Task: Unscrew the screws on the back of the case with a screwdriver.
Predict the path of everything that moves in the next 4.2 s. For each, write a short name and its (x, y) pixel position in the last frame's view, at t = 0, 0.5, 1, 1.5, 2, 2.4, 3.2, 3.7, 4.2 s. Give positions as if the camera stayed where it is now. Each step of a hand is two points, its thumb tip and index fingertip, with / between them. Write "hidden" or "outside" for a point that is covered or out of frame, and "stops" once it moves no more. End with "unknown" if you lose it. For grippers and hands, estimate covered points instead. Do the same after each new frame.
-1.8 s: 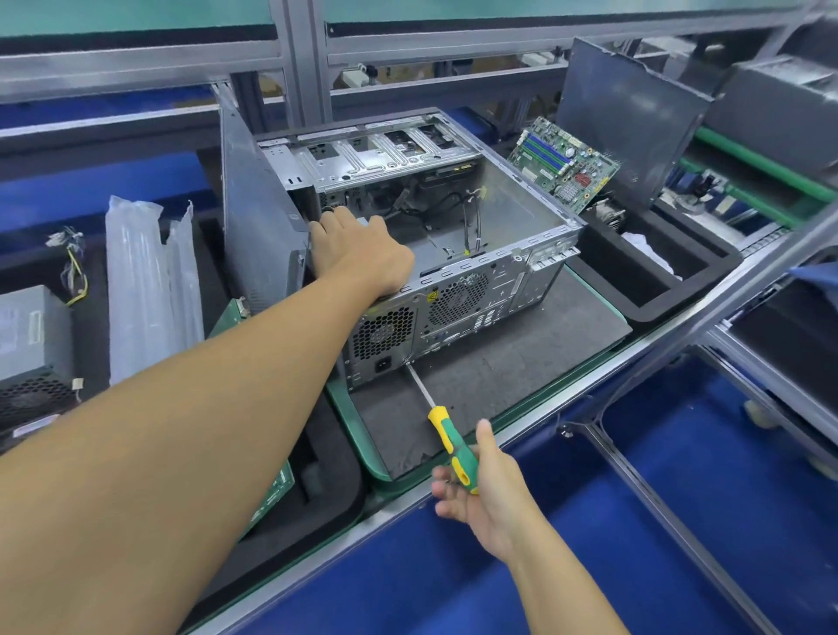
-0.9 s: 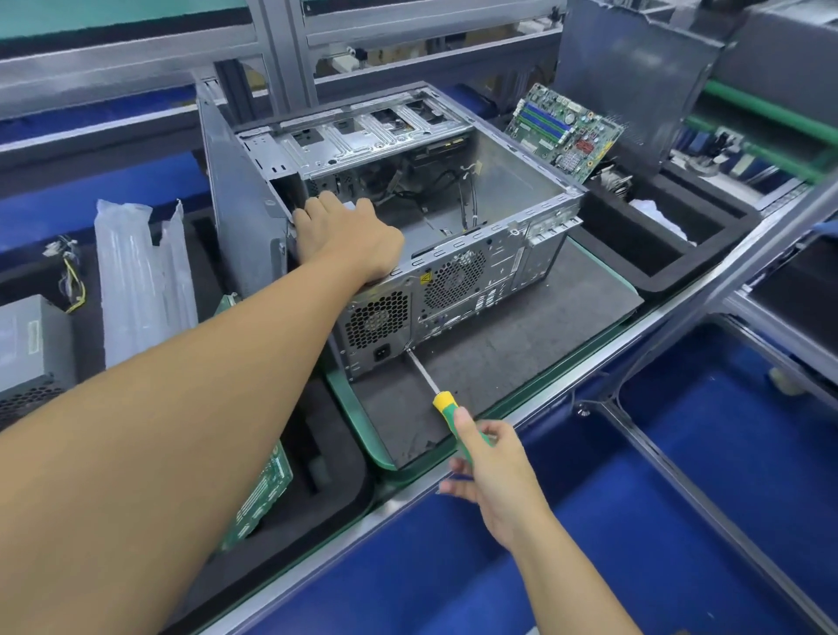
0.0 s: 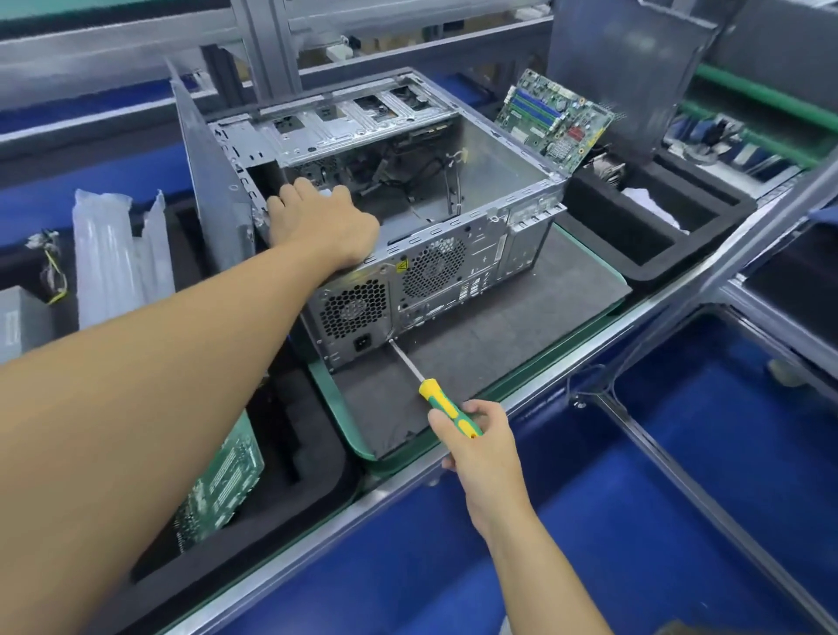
green and yellow screwdriver: (433, 393) (437, 388) (434, 389) (432, 392) (431, 392) (431, 392) (432, 395) (432, 393) (455, 389)
left hand: (349, 224)/(337, 214) (349, 223)/(337, 211) (350, 220)/(336, 211) (351, 219)/(335, 212) (350, 219)/(337, 213) (350, 219)/(337, 213) (390, 349)/(402, 351) (392, 333)/(394, 353) (398, 333)/(390, 359)
right hand: (437, 407)/(455, 408) (443, 403)/(463, 396) (441, 416)/(460, 398) (435, 417)/(457, 398) (429, 415)/(451, 401) (438, 409)/(459, 404) (434, 419)/(448, 411) (436, 419)/(450, 411) (468, 415)/(484, 403)

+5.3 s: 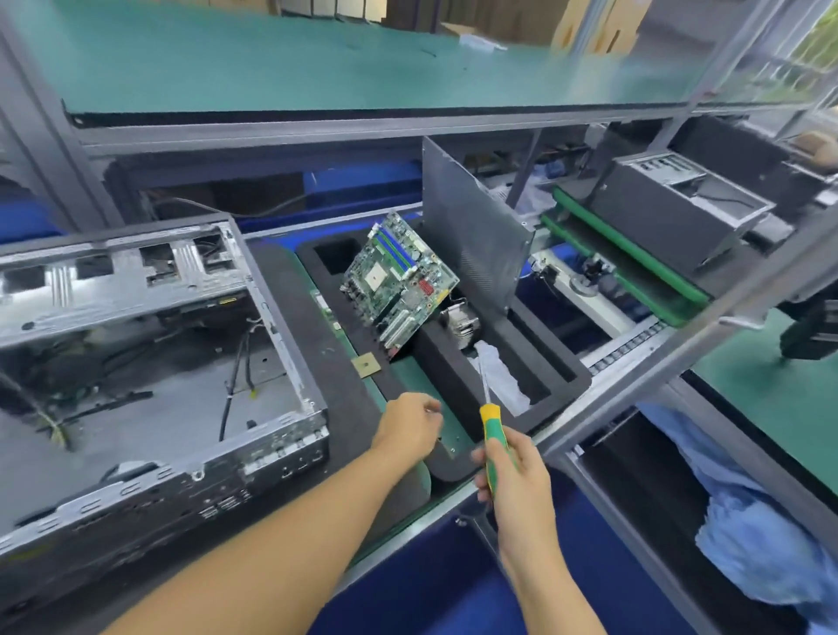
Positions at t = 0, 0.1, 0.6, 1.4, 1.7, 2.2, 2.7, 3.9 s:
green and yellow screwdriver: (491, 418) (459, 414) (100, 611) outside outside outside outside outside
left hand: (431, 413)/(442, 409) (419, 401)/(435, 396) (24, 439)/(17, 399) outside outside outside outside outside
right hand: (490, 444)/(485, 427) (458, 442)/(450, 424) outside/(78, 628) outside outside outside outside outside

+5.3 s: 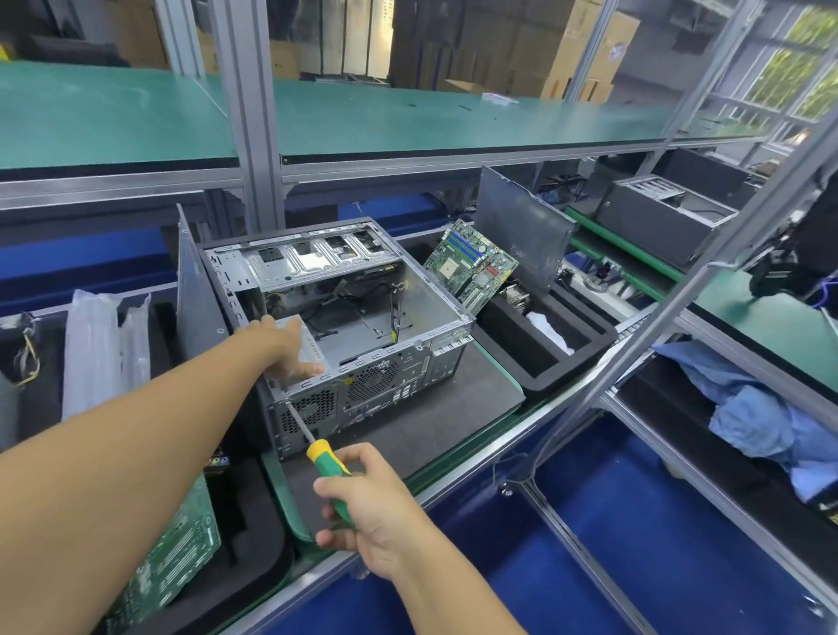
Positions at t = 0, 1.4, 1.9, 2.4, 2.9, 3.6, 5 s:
green and yellow screwdriver: (322, 456) (322, 464) (328, 461) (330, 456) (333, 456) (328, 458) (334, 468)
left hand: (323, 366)/(293, 308) (322, 366)/(290, 314) (323, 367)/(292, 310) (322, 365)/(292, 308) (322, 365)/(291, 308) (272, 418)/(288, 417) (340, 437)/(341, 447)
right hand: (314, 489)/(323, 467) (312, 497)/(323, 482) (339, 484)/(324, 475) (354, 477)/(340, 482) (361, 459)/(349, 473) (357, 470)/(336, 478) (344, 486)/(344, 483)

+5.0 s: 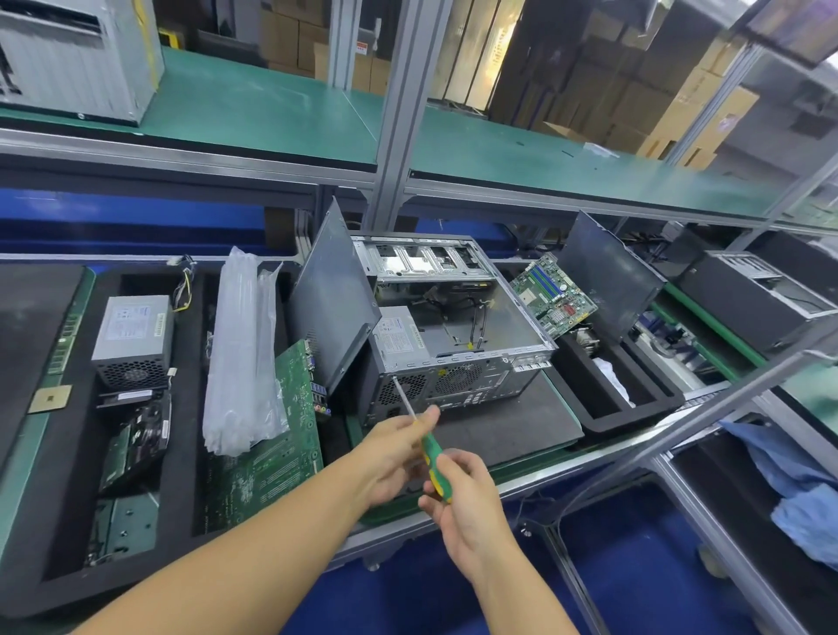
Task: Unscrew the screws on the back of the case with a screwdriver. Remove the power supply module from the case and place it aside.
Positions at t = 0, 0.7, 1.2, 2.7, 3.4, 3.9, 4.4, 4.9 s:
green and yellow screwdriver: (427, 441) (427, 430) (432, 433) (674, 338) (484, 266) (449, 261) stops
left hand: (439, 417)/(436, 425) (403, 377)/(404, 384) (396, 389)/(399, 392) (605, 344)/(610, 345) (412, 362)/(392, 300) (408, 361)/(395, 295) (412, 373)/(399, 302) (389, 393)/(404, 324)
right hand: (435, 459)/(433, 457) (436, 450)/(434, 446) (442, 463)/(443, 454) (639, 365)/(639, 367) (408, 322)/(418, 319) (403, 330)/(403, 317) (404, 331)/(402, 313) (405, 333)/(396, 312)

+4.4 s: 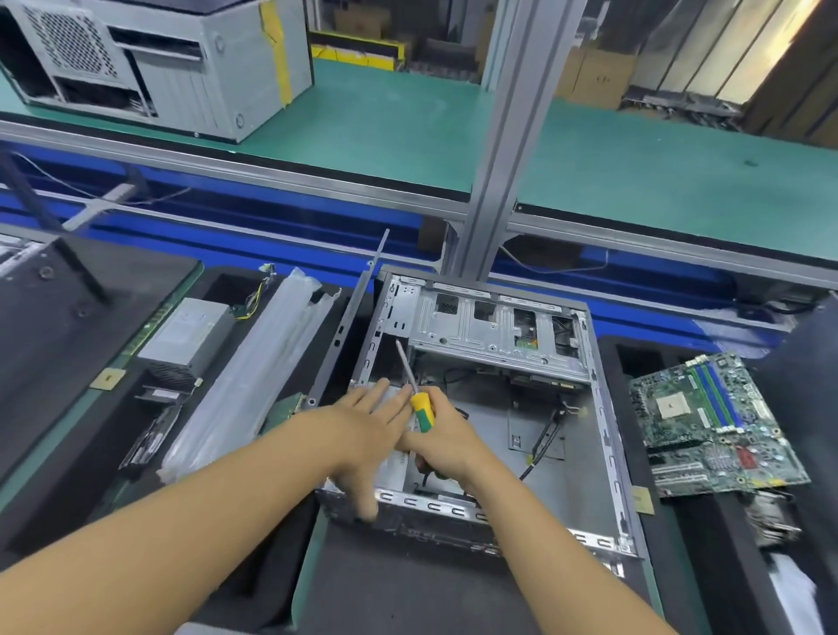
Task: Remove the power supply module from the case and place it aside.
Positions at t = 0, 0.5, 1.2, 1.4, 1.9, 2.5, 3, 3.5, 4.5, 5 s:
green and yellow screwdriver: (420, 402) (420, 390) (455, 467) stops
grey power supply unit: (384, 452) (384, 433) (387, 432) (387, 424) (386, 415) (379, 429) (378, 403) (465, 393) (526, 239) (594, 319)
left hand: (375, 503)/(410, 389) (351, 510)/(396, 426) (341, 503)/(390, 427) (318, 497)/(379, 438) (328, 468)/(367, 436) (350, 490)/(369, 426) (372, 432)/(353, 384) (422, 346)/(426, 351) (492, 222)/(527, 230) (548, 267)/(560, 313)
right hand: (389, 438)/(405, 407) (398, 437)/(397, 404) (418, 424)/(430, 394) (366, 436)/(388, 379) (392, 393)/(400, 360) (373, 470)/(370, 366) (372, 450)/(363, 340) (463, 428)/(467, 293) (545, 259)/(568, 97) (621, 250)/(668, 211)

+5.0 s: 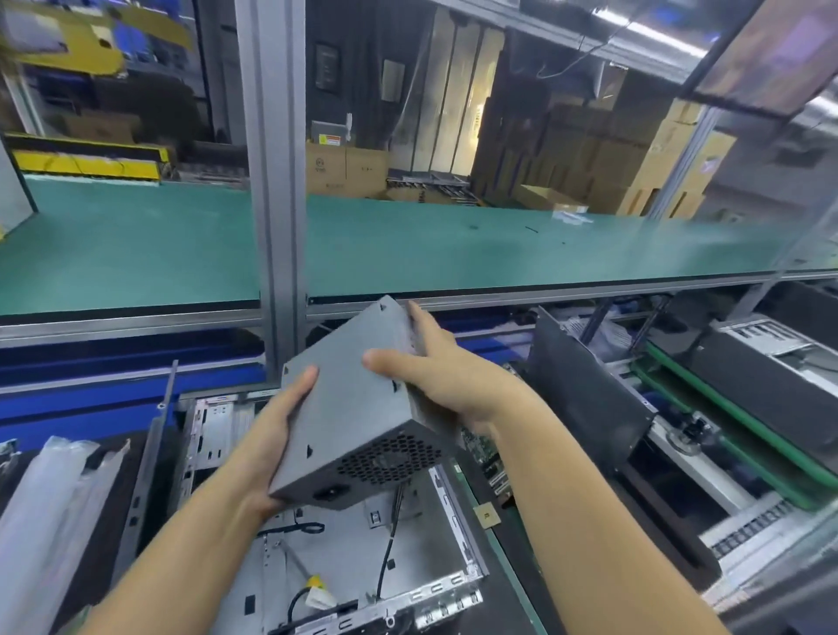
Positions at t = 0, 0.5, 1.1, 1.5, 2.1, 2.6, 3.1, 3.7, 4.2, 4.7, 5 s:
grey power supply unit: (367, 406) (521, 378) (646, 368) (668, 408) (685, 435) (632, 463) (620, 463) (609, 496) (554, 484) (526, 484) (528, 484)
green motherboard: (487, 461) (487, 461) (532, 423) (530, 428) (519, 429) (512, 412) (517, 393) (515, 413) (516, 412) (520, 402) (520, 401)
left hand: (322, 371)/(352, 401) (457, 353)/(476, 363) (530, 417)/(532, 424) (538, 396)/(560, 390) (533, 405)/(537, 411) (507, 370)/(516, 379) (492, 343)/(509, 357) (526, 381)/(531, 392) (522, 381)/(539, 381) (504, 389)/(517, 388) (502, 395)/(513, 400)
right hand: (360, 352)/(400, 300) (556, 358)/(562, 320) (656, 352)/(664, 301) (676, 399)/(670, 346) (690, 425)/(686, 375) (630, 460)/(624, 407) (618, 458)/(615, 406) (603, 491)/(600, 441) (540, 494)/(549, 445) (511, 497)/(527, 452) (512, 495)/(529, 451)

